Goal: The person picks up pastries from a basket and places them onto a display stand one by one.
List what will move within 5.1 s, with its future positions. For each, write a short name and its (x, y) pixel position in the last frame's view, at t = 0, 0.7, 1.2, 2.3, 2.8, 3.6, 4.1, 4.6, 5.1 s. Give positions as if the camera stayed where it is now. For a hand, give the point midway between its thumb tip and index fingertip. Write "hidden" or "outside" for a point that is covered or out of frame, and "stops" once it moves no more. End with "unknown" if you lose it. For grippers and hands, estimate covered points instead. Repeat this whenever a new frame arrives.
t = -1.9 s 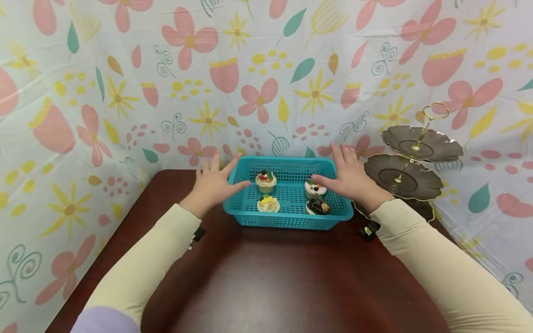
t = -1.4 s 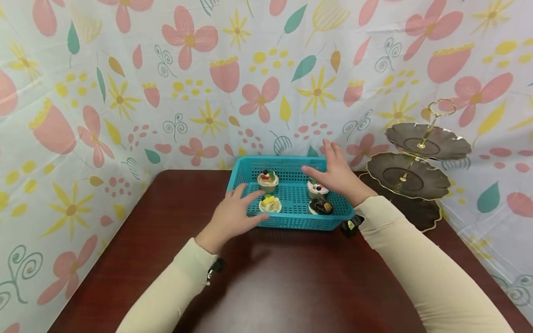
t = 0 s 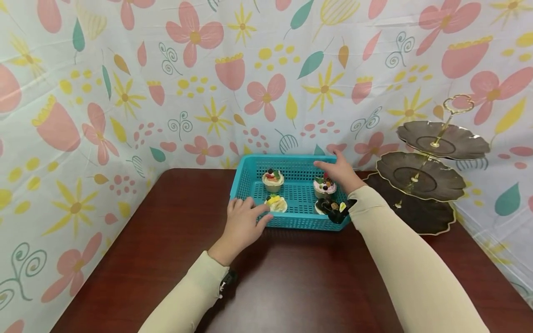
pink frosted cupcake with fruit: (325, 188) (325, 188) (325, 188) (318, 187) (319, 180) (320, 166) (322, 161) (329, 157) (336, 152)
right hand: (333, 155) (331, 160) (330, 171) (328, 190) (326, 178) (327, 164) (329, 157) (337, 155) (344, 150)

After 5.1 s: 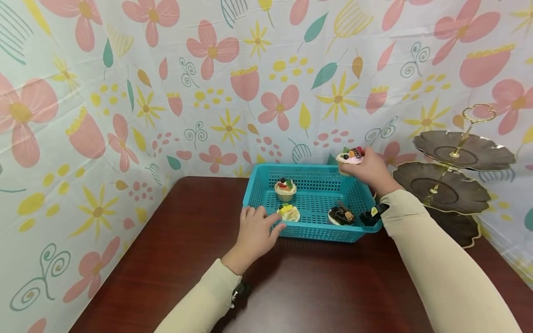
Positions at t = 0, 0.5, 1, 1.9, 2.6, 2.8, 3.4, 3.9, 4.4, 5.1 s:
pink frosted cupcake with fruit: (350, 161) (357, 158) (372, 156) (434, 150) (470, 144) (472, 144) (465, 146) stops
right hand: (358, 159) (367, 157) (381, 156) (441, 150) (479, 146) (482, 146) (477, 153) (475, 153) (470, 149) (488, 127)

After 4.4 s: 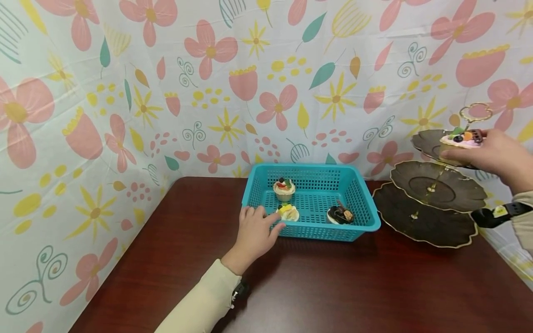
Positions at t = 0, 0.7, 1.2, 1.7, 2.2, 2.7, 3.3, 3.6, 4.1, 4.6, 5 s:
chocolate-topped dessert cup: (340, 216) (340, 216) (340, 216) (340, 216) (340, 216) (336, 215) (334, 211) (334, 207) (336, 203) (344, 200) (361, 195)
right hand: (467, 147) (484, 126) (441, 136) (374, 174) (345, 201) (345, 213) (341, 210) (342, 206) (344, 202) (352, 195) (369, 190)

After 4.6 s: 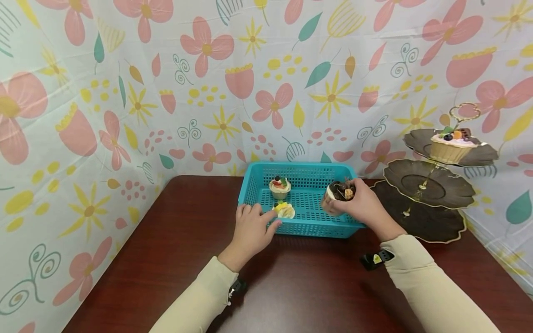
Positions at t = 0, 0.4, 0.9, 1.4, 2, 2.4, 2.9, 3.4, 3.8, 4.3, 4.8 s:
chocolate-topped dessert cup: (339, 197) (356, 192) (385, 189) (409, 187) (427, 187) (433, 185) (436, 183) (438, 184) stops
right hand: (347, 193) (363, 187) (394, 183) (419, 183) (434, 185) (441, 183) (444, 179) (446, 179) (448, 183) (452, 186) (444, 189)

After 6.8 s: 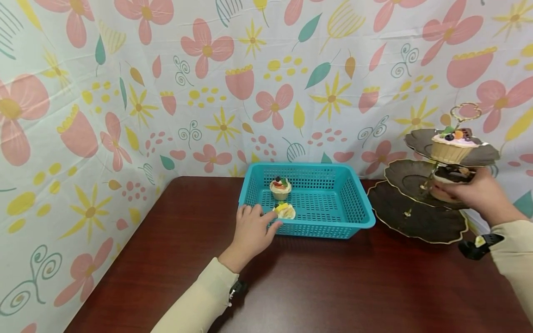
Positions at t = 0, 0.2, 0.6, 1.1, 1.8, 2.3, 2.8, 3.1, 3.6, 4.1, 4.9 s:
cream dessert cup with yellow fruit: (285, 212) (285, 212) (285, 212) (285, 212) (285, 212) (285, 212) (283, 211) (282, 208) (285, 198) (292, 187) (316, 180)

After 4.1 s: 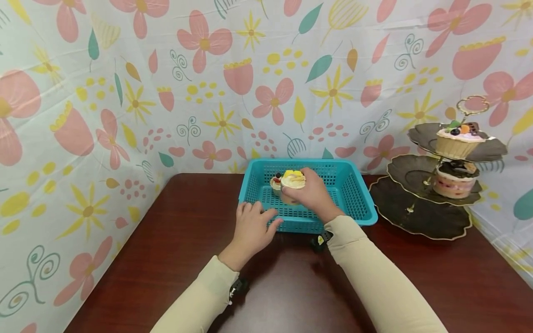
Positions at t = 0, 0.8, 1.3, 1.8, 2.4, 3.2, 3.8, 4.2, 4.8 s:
cream dessert cup with yellow fruit: (292, 185) (317, 178) (347, 173) (371, 169) (395, 166) (412, 170) (421, 172) (425, 171) (427, 172)
right hand: (298, 181) (323, 173) (357, 165) (383, 163) (404, 161) (421, 163) (433, 165) (436, 169) (439, 169)

